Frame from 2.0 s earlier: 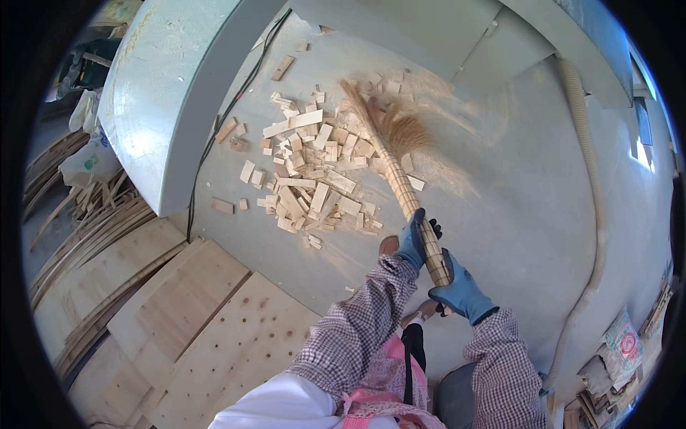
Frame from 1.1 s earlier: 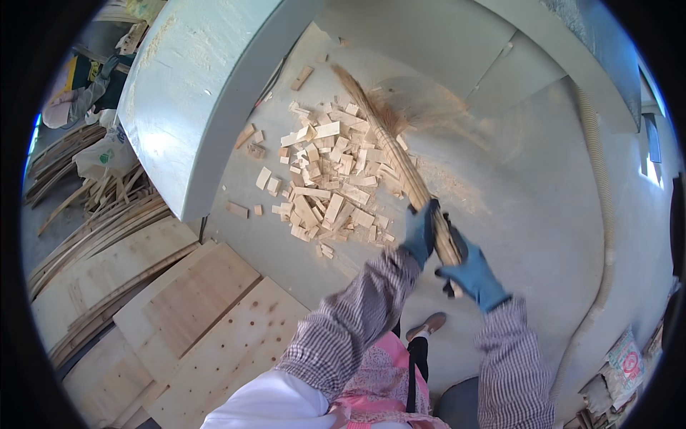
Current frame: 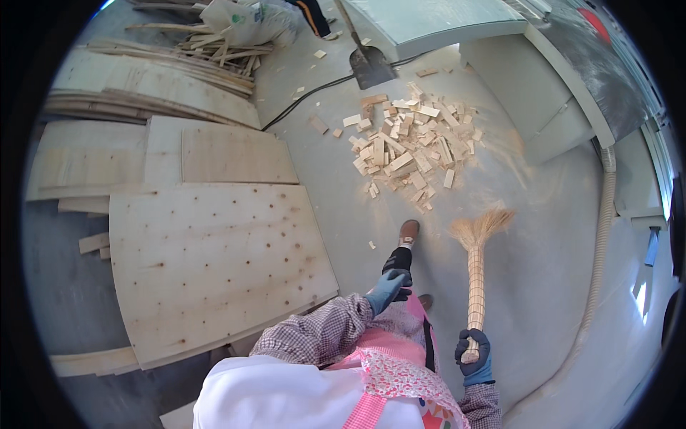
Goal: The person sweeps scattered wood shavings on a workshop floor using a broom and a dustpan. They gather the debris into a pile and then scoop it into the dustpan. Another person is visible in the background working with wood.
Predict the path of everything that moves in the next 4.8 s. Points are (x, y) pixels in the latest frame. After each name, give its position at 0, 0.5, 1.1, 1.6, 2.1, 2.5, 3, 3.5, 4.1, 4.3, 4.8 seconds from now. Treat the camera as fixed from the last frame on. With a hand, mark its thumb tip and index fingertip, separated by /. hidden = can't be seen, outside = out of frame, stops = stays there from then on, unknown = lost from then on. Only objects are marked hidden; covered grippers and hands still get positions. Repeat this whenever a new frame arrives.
straw hand broom: (476, 263) (390, 252) (355, 196) (352, 180) (348, 150) (336, 105) (333, 93) (451, 163) (453, 206) (454, 163) (432, 174)
left hand: (408, 275)/(410, 274) (404, 278)/(410, 276) (376, 207)/(381, 213) (241, 208)/(244, 209) (239, 195)/(242, 198) (232, 164)/(234, 166) (245, 135)/(249, 139) (260, 210)/(263, 216) (262, 183)/(266, 187) (277, 216)/(282, 222) (254, 178)/(257, 184)
right hand: (472, 333)/(468, 329) (386, 293)/(383, 298) (347, 207)/(347, 211) (356, 197)/(357, 200) (349, 169)/(349, 172) (336, 120)/(336, 125) (328, 112)/(332, 121) (443, 220)/(462, 214) (460, 233)/(459, 239) (452, 221)/(454, 228) (436, 210)/(434, 215)

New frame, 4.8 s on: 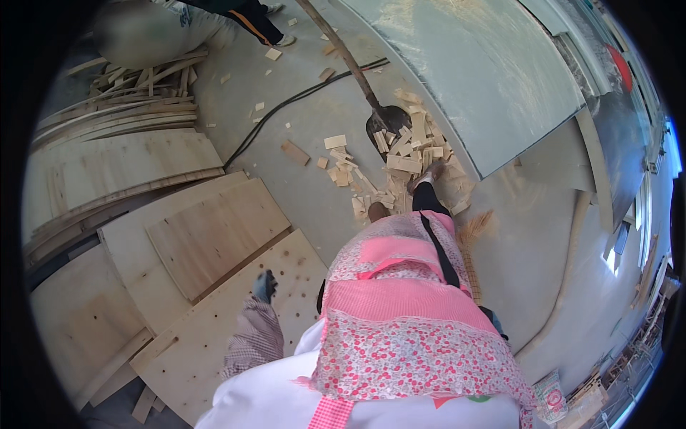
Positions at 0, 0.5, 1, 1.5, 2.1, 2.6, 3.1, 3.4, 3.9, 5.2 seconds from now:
straw hand broom: (471, 263) (461, 264) (459, 262) (462, 256) (462, 253) (459, 270) (424, 255) (411, 253) (373, 248) (335, 178)
left hand: (267, 269)/(272, 273) (440, 106)/(426, 58) (452, 120)/(443, 64) unknown
right hand: (479, 306)/(477, 307) (455, 316)/(454, 317) (451, 307)/(450, 306) (464, 304)/(461, 303) (466, 291)/(464, 293) (457, 323)/(458, 319) (445, 329)/(446, 319) (433, 315)/(434, 315) (392, 290)/(395, 293) (380, 269)/(386, 248)

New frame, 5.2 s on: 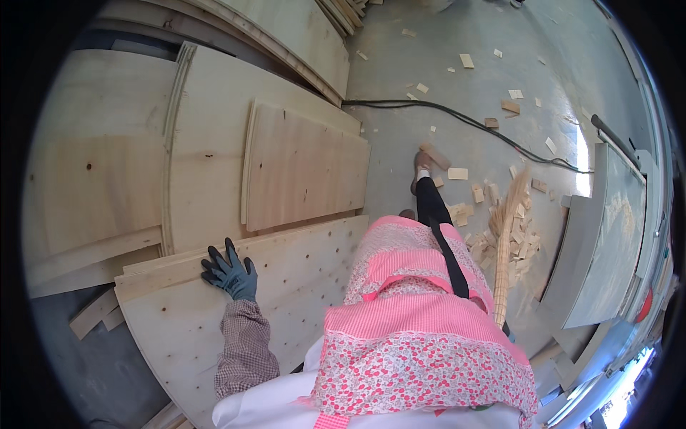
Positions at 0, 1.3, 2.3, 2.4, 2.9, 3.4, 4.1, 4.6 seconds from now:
straw hand broom: (504, 247) (407, 129) (409, 184) (405, 178) (490, 263) (428, 297) (467, 311) (386, 361)
left hand: (246, 260)/(227, 239) (242, 268)/(226, 246) (241, 268)/(224, 241) (239, 270)/(223, 243) (243, 257)/(222, 234) (317, 295)/(317, 274) (271, 303)/(256, 282) (325, 242)/(322, 225)
right hand: (497, 323)/(504, 312) (456, 167)/(459, 174) (440, 248)/(445, 249) (438, 243)/(446, 244) (488, 326)/(492, 323) (449, 350)/(459, 343) (438, 392)/(454, 385) (374, 374)/(370, 374)

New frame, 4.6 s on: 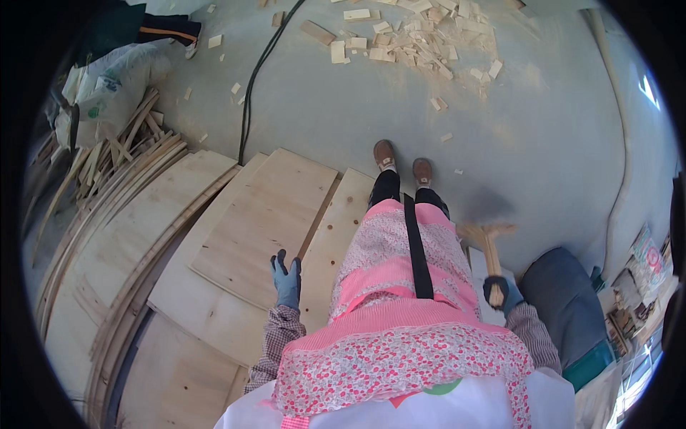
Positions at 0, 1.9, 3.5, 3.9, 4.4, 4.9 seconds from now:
straw hand broom: (491, 252) (530, 104) (594, 97) (519, 48) (581, 76) (607, 55)
left hand: (297, 262)/(286, 254) (418, 45)/(401, 13) unknown
right hand: (494, 277)/(489, 282) (528, 220)/(543, 195) (583, 104)/(583, 107) (524, 91)/(519, 85) (589, 129)/(582, 119) (608, 68)/(605, 67)

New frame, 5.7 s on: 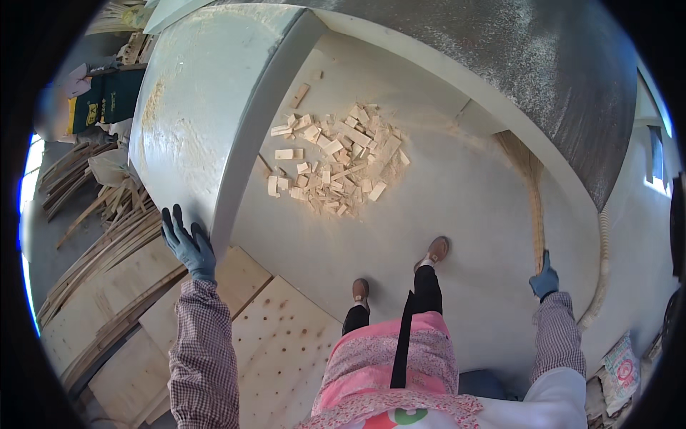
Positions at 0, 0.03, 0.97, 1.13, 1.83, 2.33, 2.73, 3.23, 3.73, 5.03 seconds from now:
straw hand broom: (535, 198) (533, 203) (399, 196) (374, 201) (333, 212) (399, 229) (311, 254) (282, 276) (248, 302) (222, 304)
left hand: (192, 227)/(176, 208) (193, 227)/(176, 208) (214, 218)/(187, 197) (213, 222)/(186, 199) (209, 226)/(186, 198) (213, 221)/(186, 199) (209, 214)/(183, 196) (232, 303)/(218, 288) (246, 320)/(255, 317) (212, 298)/(221, 294)
right hand: (534, 275)/(546, 248) (532, 287)/(545, 260) (382, 221)/(391, 221) (359, 239)/(372, 227) (333, 275)/(344, 261) (394, 296)/(401, 289) (333, 310)/(328, 314) (322, 355)/(335, 330) (271, 379)/(286, 364) (213, 191)/(203, 167)

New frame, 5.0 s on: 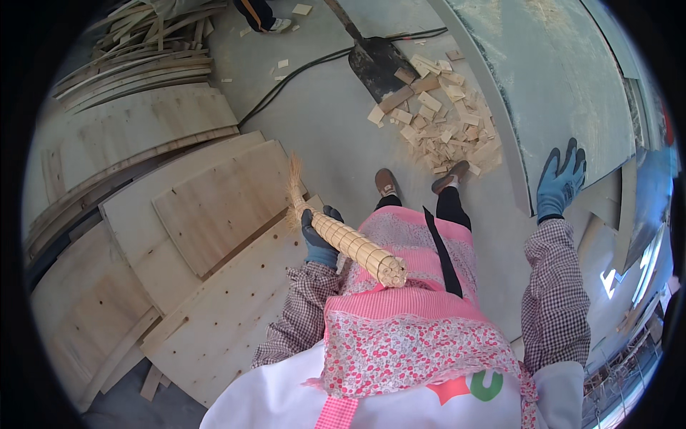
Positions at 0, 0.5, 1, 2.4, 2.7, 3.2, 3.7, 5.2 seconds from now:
straw hand broom: (324, 225) (311, 228) (330, 226) (317, 214) (327, 223) (327, 215) (329, 221) (445, 237)
left hand: (303, 211)/(325, 210) (288, 217)/(308, 213) (307, 211)/(325, 208) (293, 202)/(313, 199) (303, 206)/(325, 204) (297, 203)/(321, 196) (302, 211)/(321, 206) (417, 252)/(420, 244)
right hand: (556, 153)/(574, 140) (559, 155)/(575, 144) (563, 158)/(578, 145) (560, 157)/(575, 143) (561, 156)/(576, 144) (559, 154)/(575, 142) (557, 152)/(574, 140) (470, 335)/(471, 318)

